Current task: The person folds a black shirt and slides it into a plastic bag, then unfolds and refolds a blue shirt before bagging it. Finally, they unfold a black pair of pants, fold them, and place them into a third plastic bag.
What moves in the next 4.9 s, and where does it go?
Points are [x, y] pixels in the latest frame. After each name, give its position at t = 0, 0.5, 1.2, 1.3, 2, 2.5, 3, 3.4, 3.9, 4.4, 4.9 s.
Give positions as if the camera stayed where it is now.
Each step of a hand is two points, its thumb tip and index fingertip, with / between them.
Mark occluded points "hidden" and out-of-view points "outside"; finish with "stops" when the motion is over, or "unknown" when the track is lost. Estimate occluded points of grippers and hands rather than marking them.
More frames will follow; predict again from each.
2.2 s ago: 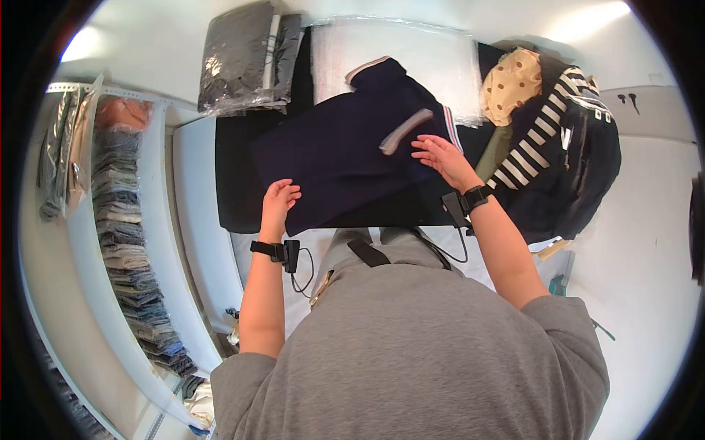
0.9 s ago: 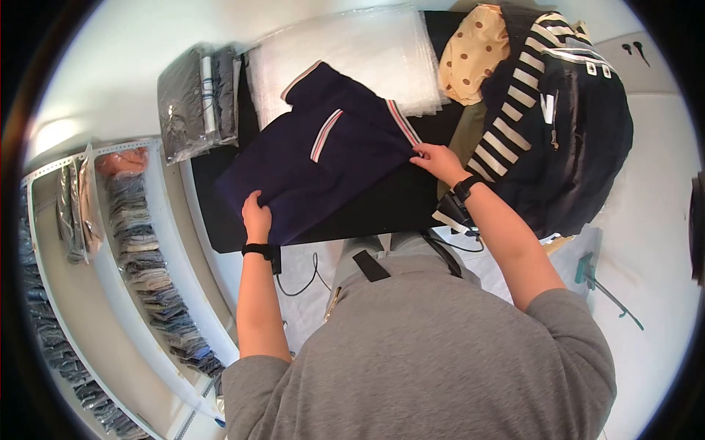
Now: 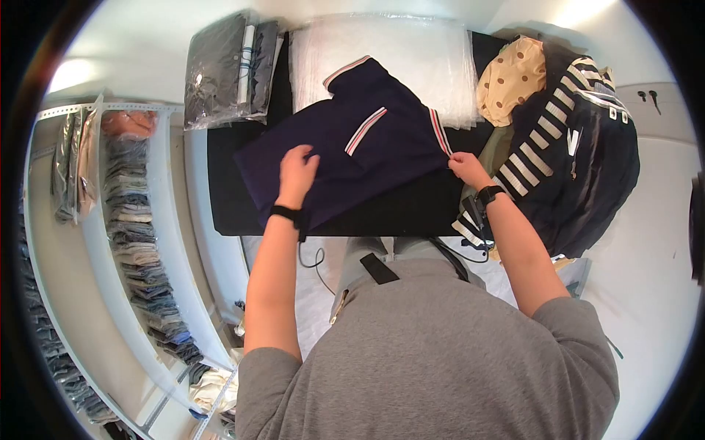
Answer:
navy polo shirt with striped collar: [347, 152] [349, 150] [359, 147] [361, 147] [351, 151] [348, 154] [331, 154] [330, 156] [327, 177] [336, 175] [348, 171]
left hand: [316, 157]/[309, 148] [359, 125]/[355, 117] [389, 125]/[391, 117] [378, 145]/[385, 140] [364, 182]/[369, 177] [372, 181]/[366, 154] [242, 165]/[237, 150] [244, 157]/[239, 145] [250, 211]/[252, 203] [288, 193]/[292, 179] [272, 179]/[266, 171]
right hand: [449, 164]/[450, 167] [448, 164]/[448, 167] [446, 168]/[452, 164] [446, 169]/[451, 165] [446, 173]/[450, 166] [394, 187]/[387, 163] [387, 96]/[389, 88] [358, 72]/[366, 72] [421, 127]/[417, 122] [422, 153]/[415, 142] [415, 107]/[428, 116]

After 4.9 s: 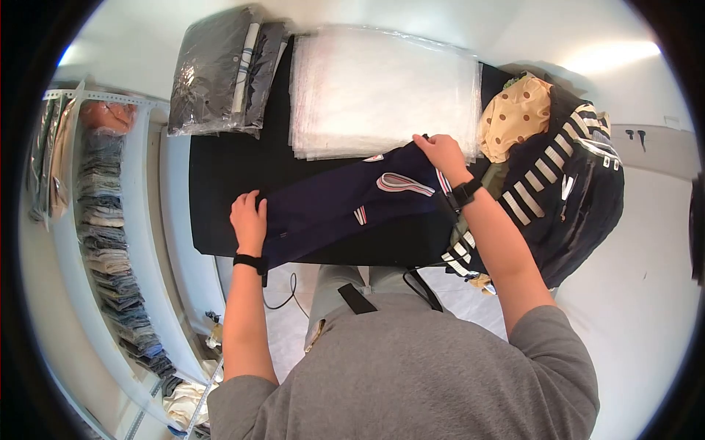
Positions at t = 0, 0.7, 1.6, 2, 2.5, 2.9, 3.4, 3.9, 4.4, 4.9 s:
navy polo shirt with striped collar: [347, 201] [345, 196] [344, 196] [338, 199] [334, 203] [315, 217] [335, 212] [370, 196] [377, 192] [371, 192]
left hand: [263, 202]/[256, 192] [347, 183]/[346, 161] [359, 181]/[358, 197] [334, 194]/[333, 200] [256, 231]/[243, 239] [226, 250]/[228, 244] [284, 241]/[261, 219] [400, 208]/[395, 192] [368, 219]/[372, 196] [359, 215]/[356, 185]
right hand: [422, 139]/[432, 149] [437, 143]/[431, 130] [418, 140]/[417, 133] [357, 188]/[357, 161] [357, 190]/[357, 164] [345, 203]/[345, 178] [331, 228]/[326, 199] [418, 173]/[407, 180] [415, 180]/[421, 172] [383, 194]/[379, 170]

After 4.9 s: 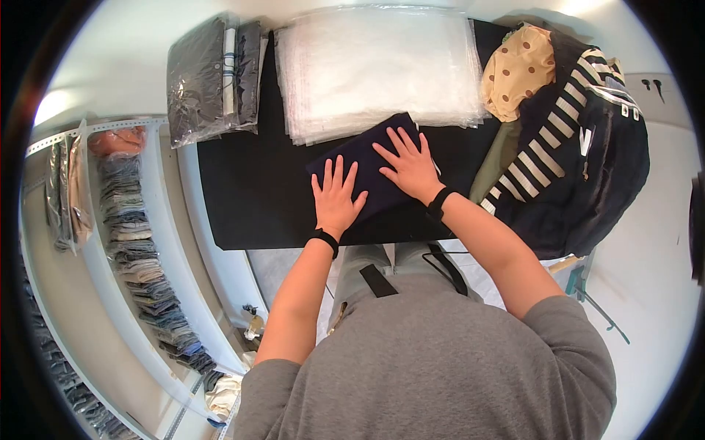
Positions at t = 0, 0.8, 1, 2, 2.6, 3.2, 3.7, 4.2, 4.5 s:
navy polo shirt with striped collar: [372, 168] [371, 177] [375, 181] [389, 194] [391, 190] [454, 219] [469, 248] [444, 254] [400, 251]
clear plastic bag: [378, 71] [378, 71] [378, 71] [378, 71] [382, 66] [367, 94] [367, 136] [365, 141] [366, 149]
left hand: [364, 193]/[356, 163] [330, 178]/[334, 172] [353, 187]/[355, 176] [346, 237]/[361, 227] [320, 118]/[319, 111] [350, 170]/[345, 170] [321, 202]/[329, 178] [339, 222]/[349, 202] [329, 200]/[344, 182]
right hand: [385, 169]/[377, 144] [388, 208]/[388, 193] [411, 179]/[412, 174] [399, 205]/[397, 197] [401, 206]/[402, 197] [472, 244]/[479, 226] [483, 272]/[485, 255] [459, 277]/[466, 255] [417, 272]/[418, 249]

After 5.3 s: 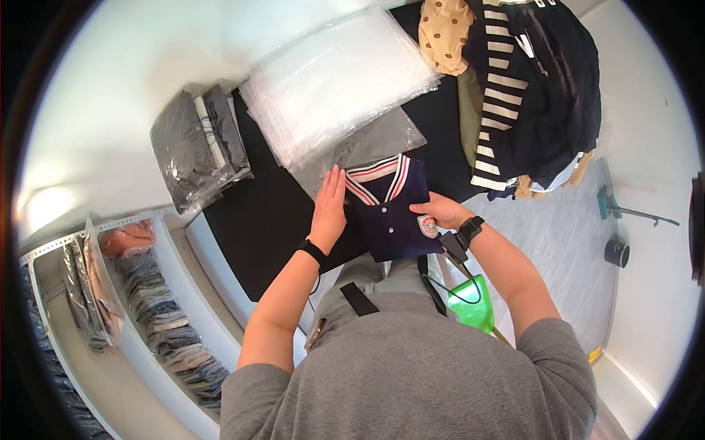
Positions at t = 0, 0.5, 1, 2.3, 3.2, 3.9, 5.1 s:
navy polo shirt with striped collar: [391, 211] [382, 228] [373, 214] [359, 177] [355, 177] [328, 147] [298, 135]
clear plastic bag: [347, 143] [324, 145] [323, 153] [325, 152] [335, 153] [333, 163] [320, 168]
left hand: [334, 205]/[341, 172] [322, 207]/[319, 168] [321, 221]/[329, 188] [337, 230]/[350, 208] [315, 225]/[314, 233] [344, 246]/[346, 252] [336, 253]/[332, 260]
right hand: [410, 208]/[400, 198] [397, 223]/[385, 221] [391, 201]/[379, 201] [380, 168]/[372, 169] [374, 189]/[376, 186] [337, 164]/[331, 163] [323, 184]/[324, 166]

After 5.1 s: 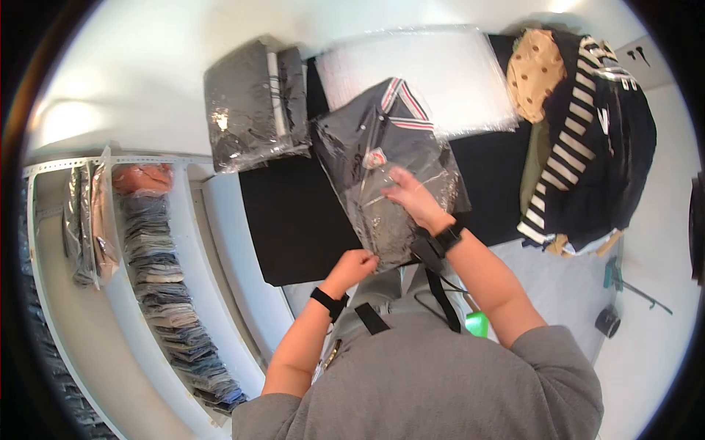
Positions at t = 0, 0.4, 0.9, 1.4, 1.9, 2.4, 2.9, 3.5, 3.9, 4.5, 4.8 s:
navy polo shirt with striped collar: [374, 130] [374, 136] [375, 133] [407, 152] [405, 156] [405, 169] stops
clear plastic bag: [386, 170] [391, 176] [383, 175] [410, 193] [408, 194] [405, 207] stops
left hand: [379, 261]/[371, 266] [339, 212]/[346, 216] [341, 190]/[343, 189] [345, 198]/[352, 197] [354, 225]/[367, 208] [353, 218]/[368, 199] [386, 202]/[382, 174] [385, 201]/[383, 174] [342, 207]/[335, 203] [349, 221]/[343, 214] [358, 246]/[366, 226]
right hand: [389, 189]/[391, 170] [466, 156]/[462, 160] [441, 152]/[434, 149] [473, 194]/[465, 184] [471, 212]/[462, 195] [475, 179]/[475, 172] [467, 135]/[463, 144] [472, 168]/[473, 175] [470, 205]/[469, 209] [467, 205]/[466, 205] [475, 228]/[473, 208]

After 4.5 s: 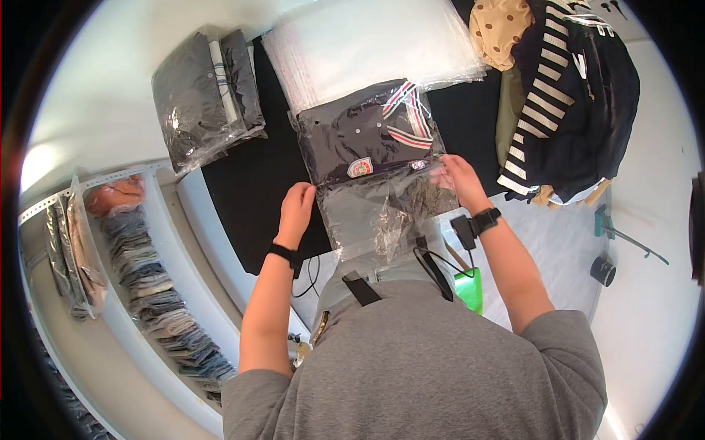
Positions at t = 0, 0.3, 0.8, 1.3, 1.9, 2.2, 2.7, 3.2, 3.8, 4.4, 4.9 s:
navy polo shirt with striped collar: [366, 132] [363, 132] [365, 132] [360, 134] [363, 122] [376, 139] [378, 157] [377, 156] [375, 150] stops
clear plastic bag: [377, 176] [375, 175] [373, 148] [363, 137] [360, 94] [372, 137] [377, 155] [375, 153] [373, 147] stops
left hand: [316, 196]/[309, 190] [329, 221]/[333, 198] [320, 187]/[325, 187] [292, 181]/[304, 189] [234, 149]/[263, 152] [296, 184]/[312, 191] [319, 182]/[329, 198] [315, 185]/[322, 192] [368, 185]/[366, 154] [369, 182]/[366, 153] [376, 158]/[370, 126]
right hand: [439, 163]/[438, 162] [451, 186]/[446, 165] [442, 159]/[440, 160] [451, 140]/[449, 151] [502, 80]/[482, 92] [463, 141]/[454, 156] [446, 157]/[442, 173] [374, 175]/[370, 150] [385, 172]/[374, 147] [384, 170]/[372, 145] [390, 152]/[380, 128]

